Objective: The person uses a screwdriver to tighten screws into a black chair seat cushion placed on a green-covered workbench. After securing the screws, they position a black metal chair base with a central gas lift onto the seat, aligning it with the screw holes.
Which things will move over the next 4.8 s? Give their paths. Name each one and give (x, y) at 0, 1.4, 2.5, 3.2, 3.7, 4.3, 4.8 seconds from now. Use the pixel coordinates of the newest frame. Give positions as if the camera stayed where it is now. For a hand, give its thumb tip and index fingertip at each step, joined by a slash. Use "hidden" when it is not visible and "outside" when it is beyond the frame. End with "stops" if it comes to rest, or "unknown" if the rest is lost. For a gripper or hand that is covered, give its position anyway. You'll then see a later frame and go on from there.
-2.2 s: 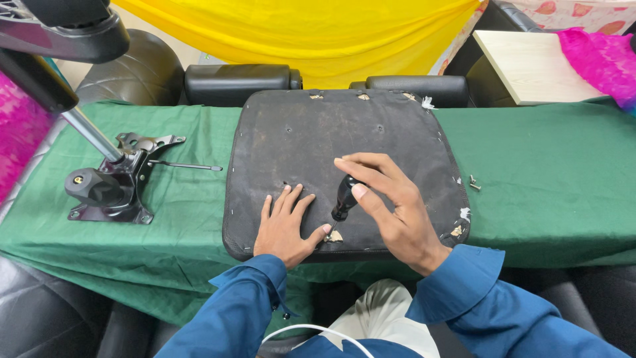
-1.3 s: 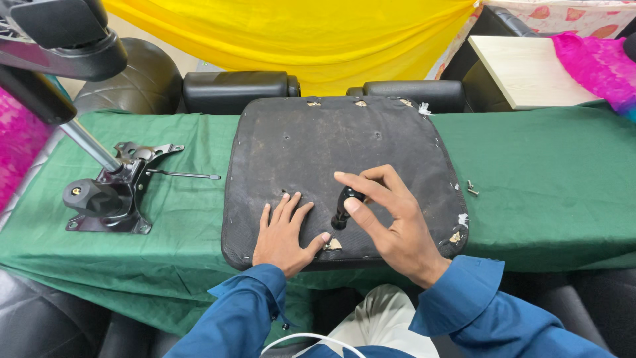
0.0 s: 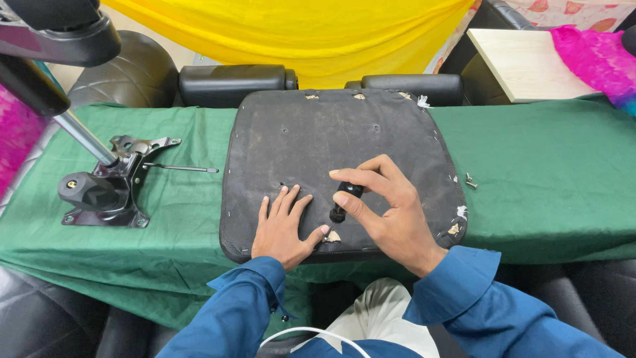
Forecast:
right hand: (341, 196)/(332, 170) (347, 194)/(337, 169) (359, 193)/(343, 164) (346, 197)/(339, 169) (348, 199)/(340, 169) (358, 200)/(342, 173) (349, 199)/(338, 171)

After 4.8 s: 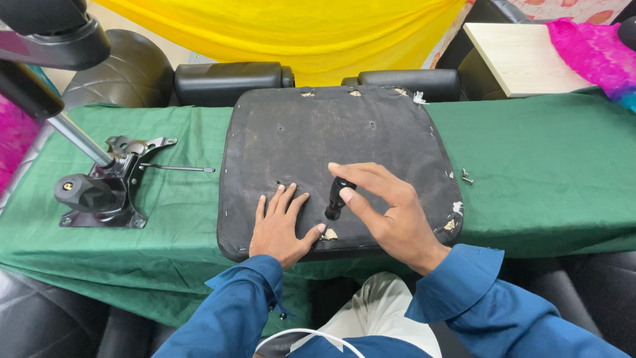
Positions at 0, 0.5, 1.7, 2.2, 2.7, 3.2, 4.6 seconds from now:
right hand: (345, 197)/(334, 170) (342, 201)/(332, 172) (359, 194)/(343, 165) (353, 195)/(334, 167) (356, 198)/(335, 170) (355, 200)/(336, 173) (355, 195)/(342, 160)

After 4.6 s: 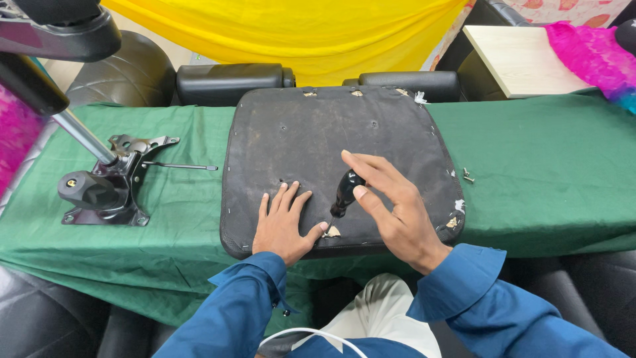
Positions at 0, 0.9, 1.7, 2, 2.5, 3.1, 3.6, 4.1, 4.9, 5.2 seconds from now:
right hand: (359, 191)/(346, 158) (348, 192)/(341, 166) (358, 184)/(341, 154) (350, 188)/(339, 159) (349, 187)/(338, 155) (353, 185)/(342, 152) (356, 183)/(342, 152) (354, 184)/(342, 155) (346, 190)/(338, 167) (353, 183)/(341, 149)

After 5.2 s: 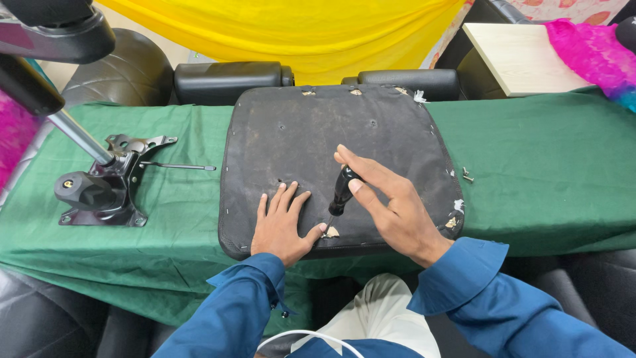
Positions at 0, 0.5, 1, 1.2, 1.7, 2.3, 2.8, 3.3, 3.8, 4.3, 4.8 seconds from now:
black-handled screwdriver: (340, 198) (340, 197) (339, 196) (337, 199) (341, 199) (340, 195) (339, 196) (354, 192) (470, 141) (501, 182) (494, 177)
left hand: (324, 227)/(306, 192) (324, 227)/(306, 191) (325, 225)/(307, 191) (324, 226)/(306, 191) (325, 227)/(306, 191) (324, 226)/(306, 191) (324, 226)/(306, 191) (325, 225)/(306, 191) (324, 216)/(304, 193) (323, 211)/(302, 185) (322, 210)/(304, 186)
right hand: (352, 186)/(340, 151) (354, 186)/(339, 156) (352, 188)/(337, 155) (340, 193)/(331, 164) (346, 192)/(337, 160) (350, 184)/(338, 153) (347, 188)/(337, 155) (363, 174)/(367, 157) (507, 157)/(492, 165) (504, 198)/(508, 200) (466, 179)/(485, 167)

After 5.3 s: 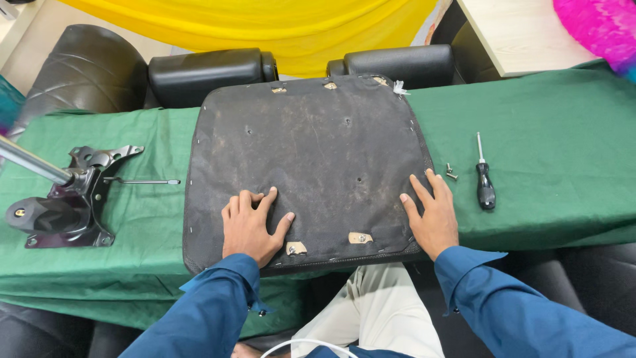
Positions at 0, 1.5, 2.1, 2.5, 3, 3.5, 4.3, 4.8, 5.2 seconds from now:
black chair base with gas lift and mounting plate: (5, 145) (5, 145) outside outside outside outside (294, 28) (303, 41) (295, 49)
left hand: (291, 218)/(274, 190) (260, 205)/(243, 182) (35, 124)/outside (8, 97)/outside (29, 45)/outside (203, 25)/(192, 3) (316, 59)/(311, 39) (327, 61)/(318, 40) (250, 130)/(228, 122)
right hand: (404, 199)/(413, 177) (368, 163)/(374, 148) (244, 161)/(241, 152) (235, 156)/(231, 148) (240, 154)/(237, 143) (320, 136)/(330, 117) (375, 177)/(388, 160) (380, 188)/(392, 168) (376, 193)/(384, 168)

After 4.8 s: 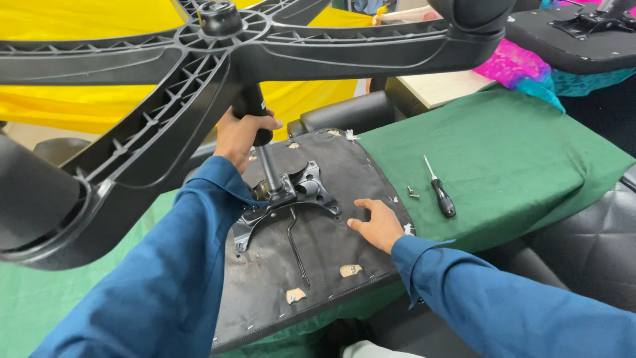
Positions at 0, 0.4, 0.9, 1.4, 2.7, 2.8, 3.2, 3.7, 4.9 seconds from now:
black chair base with gas lift and mounting plate: (251, 111) (246, 118) (246, 118) (248, 120) (252, 121) (252, 121) (252, 120) (252, 120) (246, 130)
left hand: (275, 125)/(264, 108) (217, 197)/(195, 192) (221, 259)/(222, 238) (251, 210)/(225, 198) (254, 220)/(224, 198) (256, 231)/(218, 203) (258, 266)/(222, 240) (251, 246)/(214, 222) (253, 203)/(217, 203)
right hand: (351, 222)/(358, 201) (348, 228)/(350, 203) (346, 215)/(336, 200) (353, 220)/(336, 202) (347, 233)/(338, 206) (343, 237)/(338, 206) (342, 241)/(338, 204) (339, 239)/(339, 206) (330, 225)/(336, 203)

